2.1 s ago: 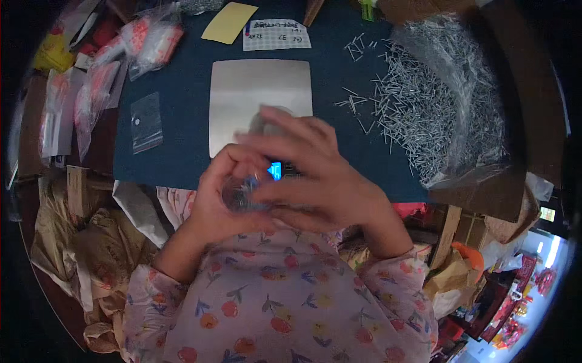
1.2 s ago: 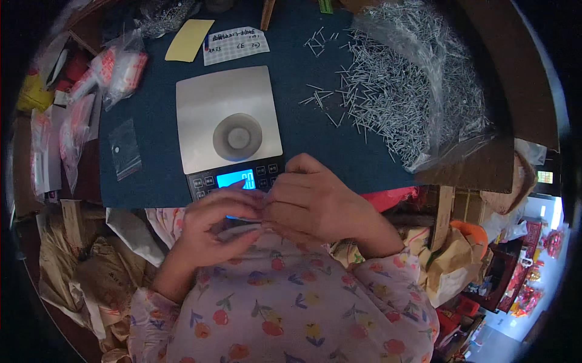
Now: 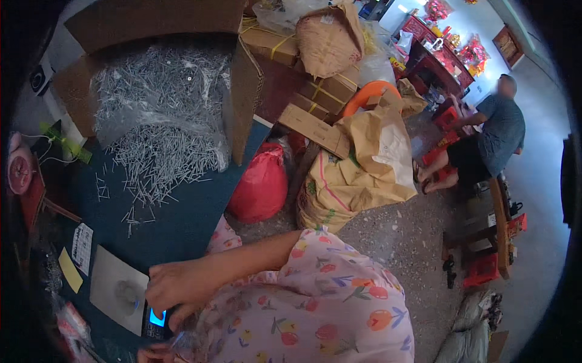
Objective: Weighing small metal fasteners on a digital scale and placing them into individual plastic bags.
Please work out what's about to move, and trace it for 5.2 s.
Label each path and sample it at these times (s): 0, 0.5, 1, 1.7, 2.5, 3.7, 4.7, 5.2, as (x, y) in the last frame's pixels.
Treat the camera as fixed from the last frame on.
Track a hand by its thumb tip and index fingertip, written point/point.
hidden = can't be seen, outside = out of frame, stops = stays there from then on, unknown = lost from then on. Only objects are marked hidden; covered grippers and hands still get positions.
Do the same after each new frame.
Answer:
left hand: (152, 346)/(156, 358) outside (159, 343)/(161, 347) (162, 312)/(159, 312) outside (139, 343)/(118, 332) (142, 348)/(118, 338) (128, 346)/(107, 342)
right hand: (182, 330)/(172, 319) (175, 298)/(167, 292) (176, 290)/(172, 285) (178, 284)/(174, 280) (176, 262)/(169, 261) (185, 216)/(168, 193) (176, 221)/(160, 198) (177, 218)/(160, 195)

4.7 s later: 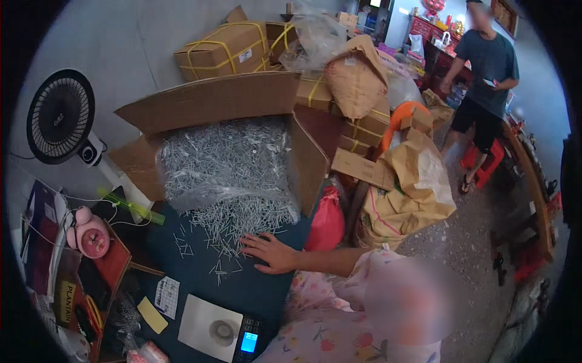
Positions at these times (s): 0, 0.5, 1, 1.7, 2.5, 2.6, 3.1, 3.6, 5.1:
left hand: outside outside outside outside outside outside outside (229, 352)/(205, 349) (228, 347)/(190, 330)
right hand: (258, 266)/(242, 249) (258, 264)/(242, 247) (261, 264)/(244, 247) (270, 268)/(252, 251) (270, 261)/(254, 243) (266, 258)/(254, 240) (230, 244)/(232, 228) (220, 254)/(217, 235) (227, 277)/(220, 274)

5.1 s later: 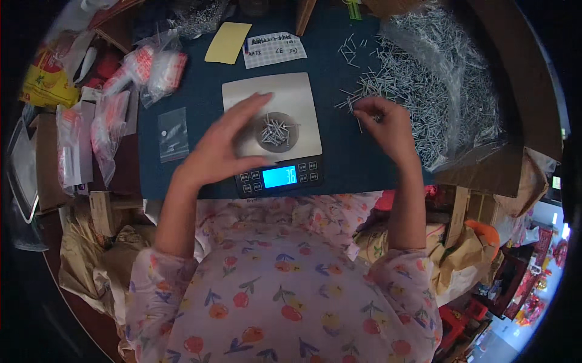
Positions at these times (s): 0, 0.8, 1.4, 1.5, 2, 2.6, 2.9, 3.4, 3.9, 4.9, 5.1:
small clear zip bag: (173, 134) (191, 132) (188, 139) (183, 147) (200, 184) (209, 189) (229, 190) (235, 196) (261, 206) stops
left hand: (262, 157)/(265, 96) (183, 166)/(187, 152) (189, 162)/(191, 155) (185, 165)/(185, 160) (206, 180)/(199, 178) (213, 189)/(203, 186) (232, 197)/(222, 192) (244, 203)/(232, 199) (262, 219)/(252, 208) (261, 234)/(258, 229) (260, 230)/(260, 227)
right hand: (359, 116)/(356, 106) (350, 108)/(353, 103) (318, 105)/(318, 95) (344, 102)/(346, 93) (359, 110)/(366, 106) (390, 114)/(390, 111) (389, 104)/(388, 102) (385, 105)/(391, 106) (293, 135)/(291, 125) (314, 169)/(302, 160) (327, 140)/(316, 126)

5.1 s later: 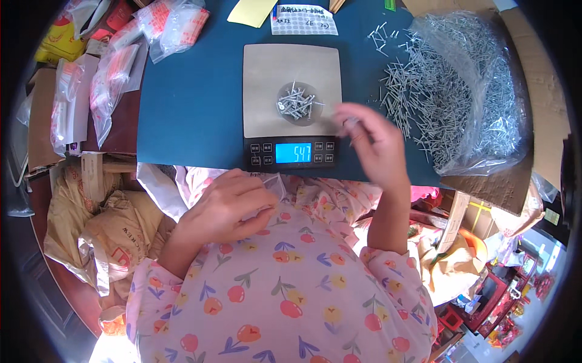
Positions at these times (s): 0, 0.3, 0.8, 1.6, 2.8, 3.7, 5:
small clear plastic cup: (299, 103) (299, 103) (299, 103) (289, 119) (306, 96) stops
small clear zip bag: (274, 188) (281, 191) (258, 195) (265, 138) (280, 171) (280, 191) hidden
handful of silver fasteners: (296, 103) (296, 103) (296, 103) (282, 121) (277, 176) hidden hidden
left hand: (267, 210)/(268, 206) (270, 212)/(272, 206) (278, 218)/(282, 173) (289, 157)/(279, 103) (292, 194)/(300, 171) (278, 199)/(280, 189) (164, 177)/(158, 181)
right hand: (353, 122)/(343, 105) (312, 200)/(302, 177) (292, 204)/(279, 197) (292, 144)/(263, 102) (308, 174)/(311, 153) (285, 198)/(304, 192) (394, 94)/(397, 82)

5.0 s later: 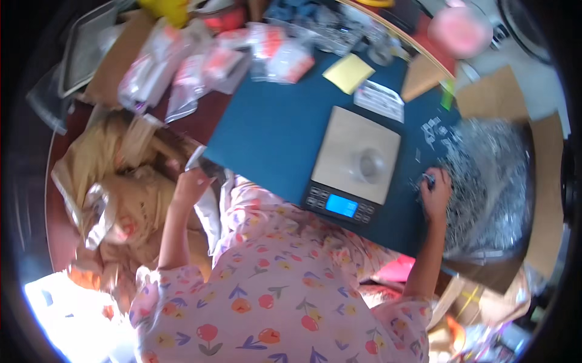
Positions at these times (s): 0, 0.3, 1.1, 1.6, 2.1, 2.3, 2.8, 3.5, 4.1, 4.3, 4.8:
clear pack of red-striped zip bags: (291, 62) (291, 62) (291, 62) (291, 62) (281, 59) (273, 90) (260, 135) (254, 165) (281, 172) (301, 187) (308, 236)
handful of silver fasteners: hidden hidden (445, 181) (389, 158) (366, 162) stops
left hand: (210, 180)/(203, 181) (213, 187)/(206, 185) (242, 182)/(240, 182) (273, 119)/(274, 103) (256, 68)/(261, 55) (228, 97)/(245, 83) (264, 168)/(280, 150) (222, 148)/(215, 146) (239, 168)/(246, 162) (267, 197)/(270, 191) (261, 264)/(276, 255)
right hand: (426, 178)/(431, 169) (430, 191)/(444, 174) (440, 186)/(445, 176) (389, 168)/(387, 152) (419, 179)/(418, 171) (427, 193)/(426, 187) (415, 196)/(415, 187) (402, 186)/(402, 175) (399, 151)/(401, 144) (371, 169)/(372, 153) (292, 282)/(300, 269)

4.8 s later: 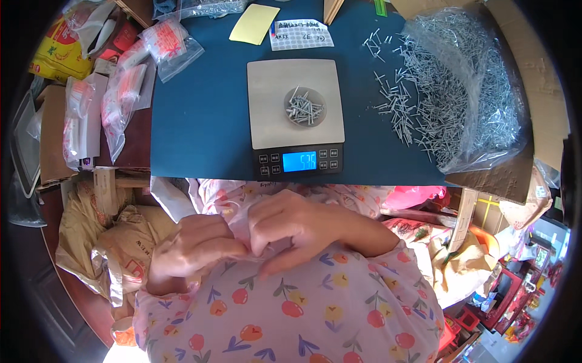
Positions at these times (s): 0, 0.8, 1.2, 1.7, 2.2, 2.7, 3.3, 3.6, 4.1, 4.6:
clear pack of red-striped zip bags: (242, 222) (245, 214) (247, 205) (243, 203) (237, 206) (247, 186) (210, 179) (244, 130) (258, 148) (275, 172)
left hand: (232, 259)/(239, 246) (241, 236)/(231, 227) (251, 214)/(238, 205) (243, 206)/(229, 193) (239, 202)/(240, 190) (225, 202)/(213, 199) (148, 119)/(151, 121) (143, 121)/(166, 104) (225, 184)/(239, 155) (237, 167)/(236, 131)
right hand: (261, 271)/(264, 255) (257, 230)/(264, 220) (252, 202)/(261, 196) (255, 185)/(254, 184) (255, 183)/(252, 180) (279, 136)/(278, 141) (277, 216)/(234, 131) (279, 149)/(270, 106) (336, 119)/(275, 97) (296, 150)/(283, 158)

